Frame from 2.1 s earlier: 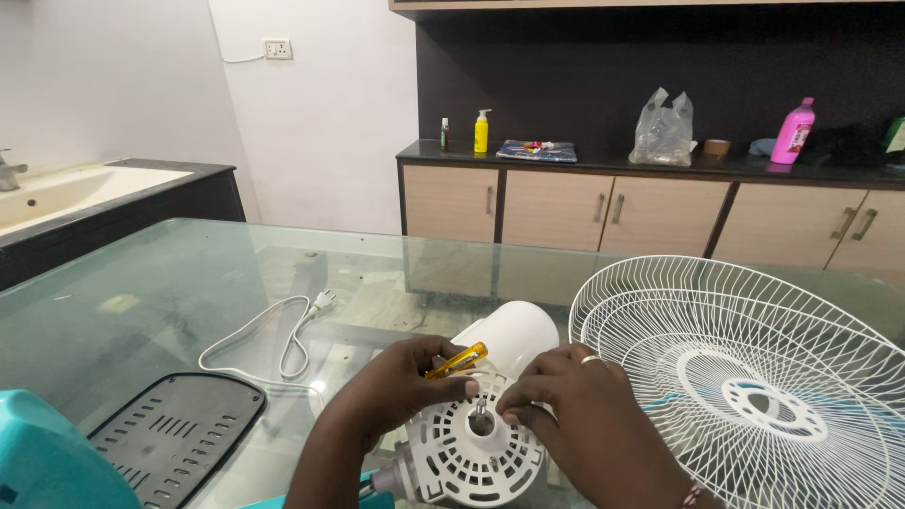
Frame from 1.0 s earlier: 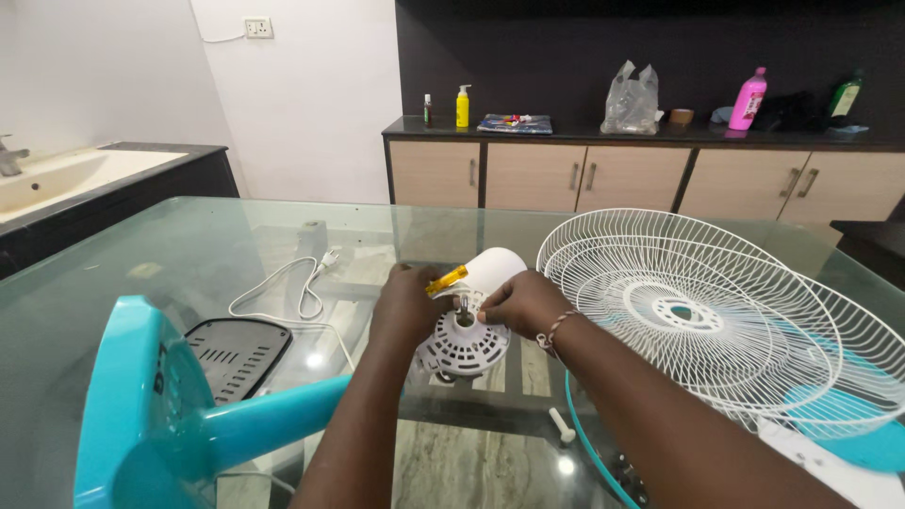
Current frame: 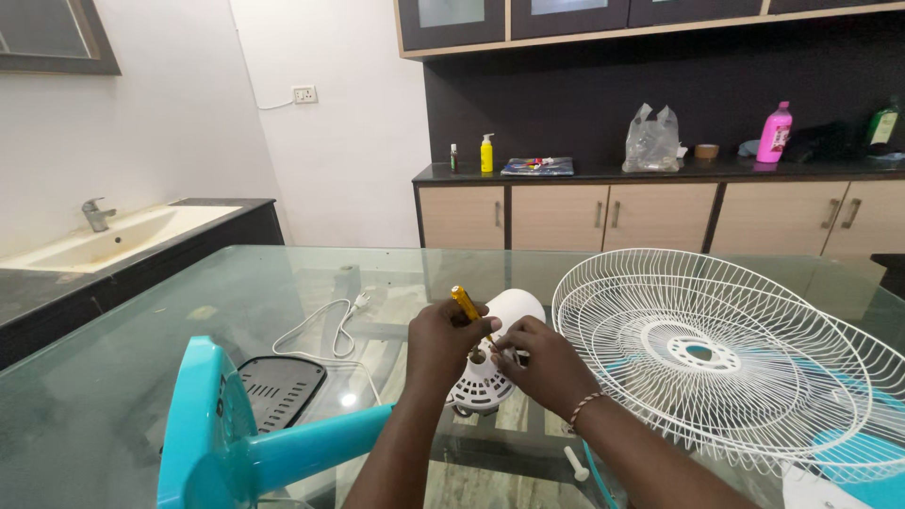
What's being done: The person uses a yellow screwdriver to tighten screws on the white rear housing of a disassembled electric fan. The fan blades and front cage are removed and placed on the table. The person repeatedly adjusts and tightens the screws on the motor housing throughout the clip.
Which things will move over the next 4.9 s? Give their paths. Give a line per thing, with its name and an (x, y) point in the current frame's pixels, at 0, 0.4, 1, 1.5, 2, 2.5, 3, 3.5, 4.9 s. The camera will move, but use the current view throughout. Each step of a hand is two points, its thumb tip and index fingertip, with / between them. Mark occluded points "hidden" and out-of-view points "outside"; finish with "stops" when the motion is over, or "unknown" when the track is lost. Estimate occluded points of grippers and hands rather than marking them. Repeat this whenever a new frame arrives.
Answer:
yellow screwdriver: (468, 307) (475, 308) (479, 309) (475, 303) (482, 313) (489, 311) (488, 316) (492, 321) (491, 325)
left hand: (497, 319)/(481, 309) (499, 324)/(486, 312) (500, 327)/(486, 312) (494, 319)/(484, 317) (505, 363)/(481, 335) (504, 366)/(484, 351) stops
right hand: (495, 360)/(499, 351) (499, 364)/(499, 351) (510, 318)/(498, 278) (482, 314)/(459, 279) (479, 314)/(459, 288) (485, 318)/(463, 292) (474, 309)/(470, 290) (477, 301)/(473, 295) (477, 306)/(461, 285)

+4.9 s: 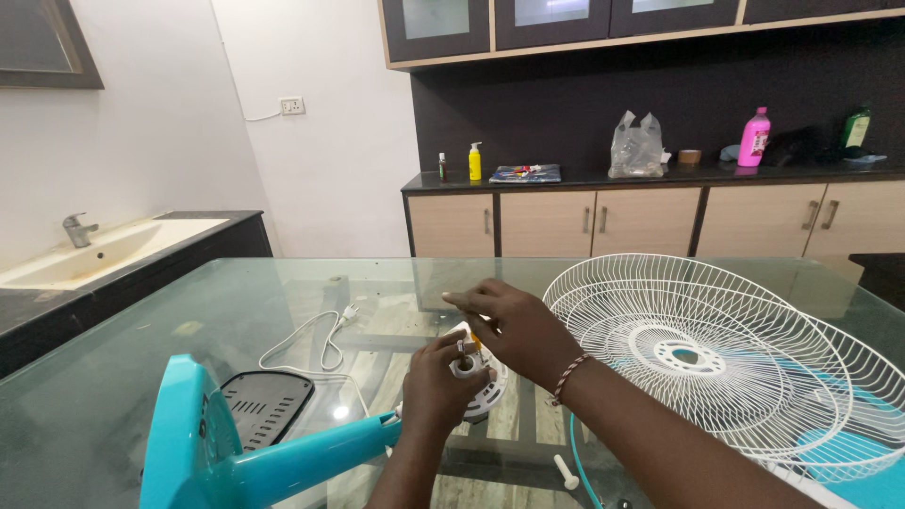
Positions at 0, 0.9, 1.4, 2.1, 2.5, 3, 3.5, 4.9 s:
yellow screwdriver: (475, 338) (476, 333) (475, 323) (471, 327) (473, 319) (474, 320) (486, 336) (479, 346)
left hand: (492, 375)/(471, 357) (493, 377)/(469, 359) (492, 376)/(469, 365) (491, 376)/(468, 363) (492, 376)/(470, 359) (490, 399)/(453, 339) (490, 419)/(455, 353) (490, 419)/(456, 351)
right hand: (461, 318)/(444, 297) (462, 327)/(455, 308) (460, 321)/(440, 287) (457, 336)/(431, 300) (461, 319)/(444, 297) (459, 321)/(448, 300) (473, 328)/(462, 296) (464, 343)/(460, 317)

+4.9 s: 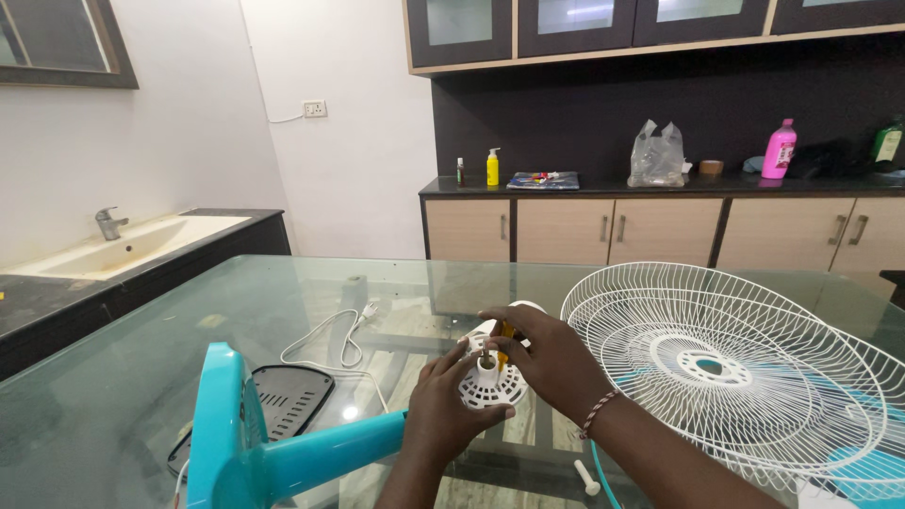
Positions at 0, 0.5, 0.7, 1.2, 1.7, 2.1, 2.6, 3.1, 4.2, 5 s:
yellow screwdriver: (503, 346) (503, 346) (499, 344) (497, 346) (494, 354) (504, 351) (552, 373) (522, 471) (511, 476) (503, 478)
left hand: (511, 419)/(479, 351) (510, 419)/(478, 351) (510, 417)/(476, 350) (510, 416)/(478, 355) (509, 417)/(477, 350) (510, 416)/(478, 354) (509, 422)/(462, 334) (477, 484)/(468, 449) (474, 481)/(484, 464) (474, 480)/(479, 464)
right hand: (490, 343)/(485, 317) (477, 349)/(482, 327) (479, 356)/(476, 308) (487, 348)/(486, 328) (484, 334)/(486, 339) (492, 335)/(495, 328) (566, 349)/(564, 357) (538, 458)/(553, 470) (515, 487)/(514, 466) (501, 485)/(501, 455)

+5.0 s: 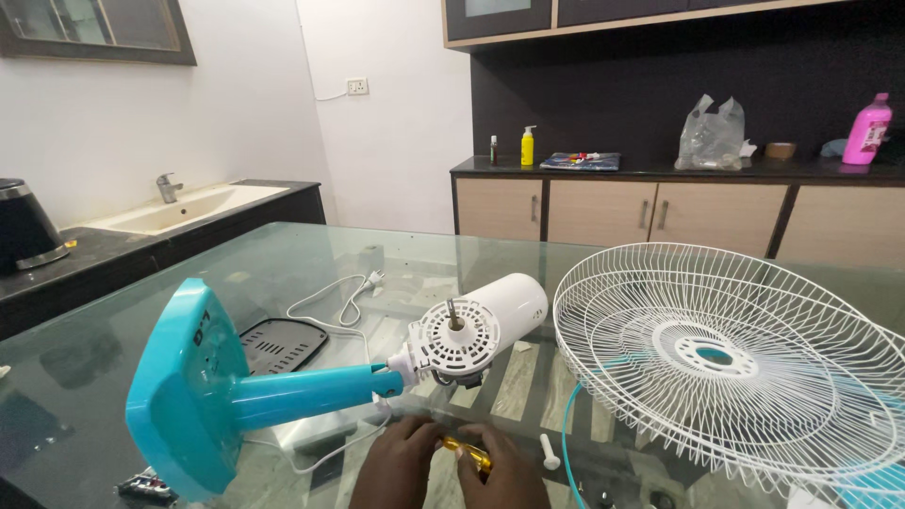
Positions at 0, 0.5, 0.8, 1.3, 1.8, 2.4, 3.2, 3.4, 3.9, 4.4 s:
yellow screwdriver: (465, 450) (502, 438) (526, 431) (569, 418) (636, 360) (602, 359) (475, 298) (465, 314) (460, 315) (456, 310)
left hand: (436, 449)/(443, 434) (458, 468)/(451, 444) unknown

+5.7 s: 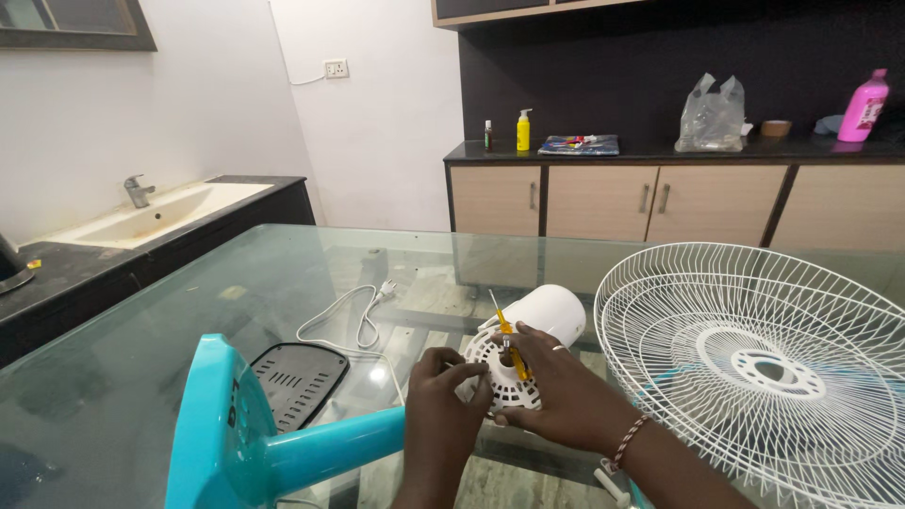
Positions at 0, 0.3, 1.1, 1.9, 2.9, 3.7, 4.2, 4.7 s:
yellow screwdriver: (511, 344) (526, 325) (483, 330) (486, 331) (487, 328) (480, 330) (478, 334) (475, 342)
right hand: (499, 424)/(501, 337) (520, 375)/(513, 316) (472, 339)/(485, 316) (473, 341)/(487, 325) (473, 342)/(474, 303) (468, 341)/(470, 303) (464, 346)/(457, 306) (474, 342)/(449, 312)

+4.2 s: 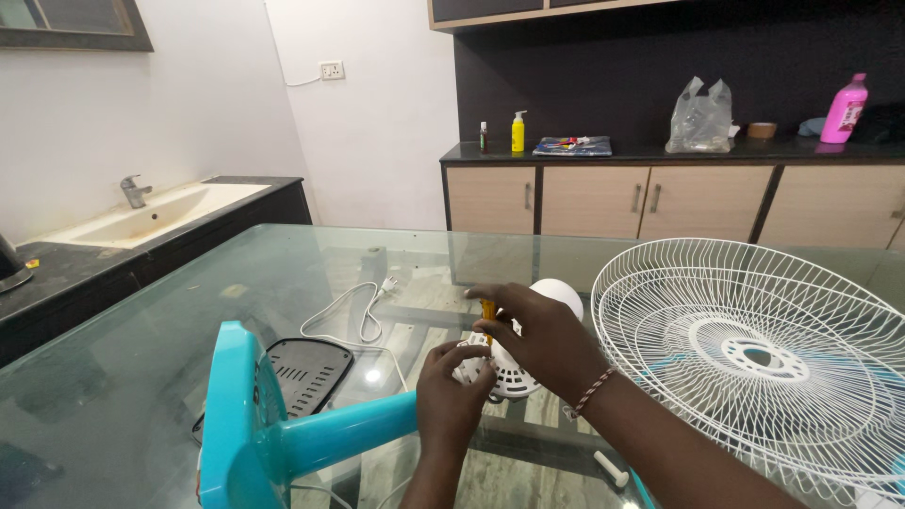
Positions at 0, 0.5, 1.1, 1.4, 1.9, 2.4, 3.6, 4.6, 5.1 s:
right hand: (476, 331)/(469, 294) (486, 327)/(462, 299) (494, 320)/(469, 285) (495, 320)/(470, 283) (496, 327)/(470, 294) (490, 328)/(465, 298) (490, 326)/(467, 299) (487, 324)/(486, 302) (491, 323)/(485, 305)

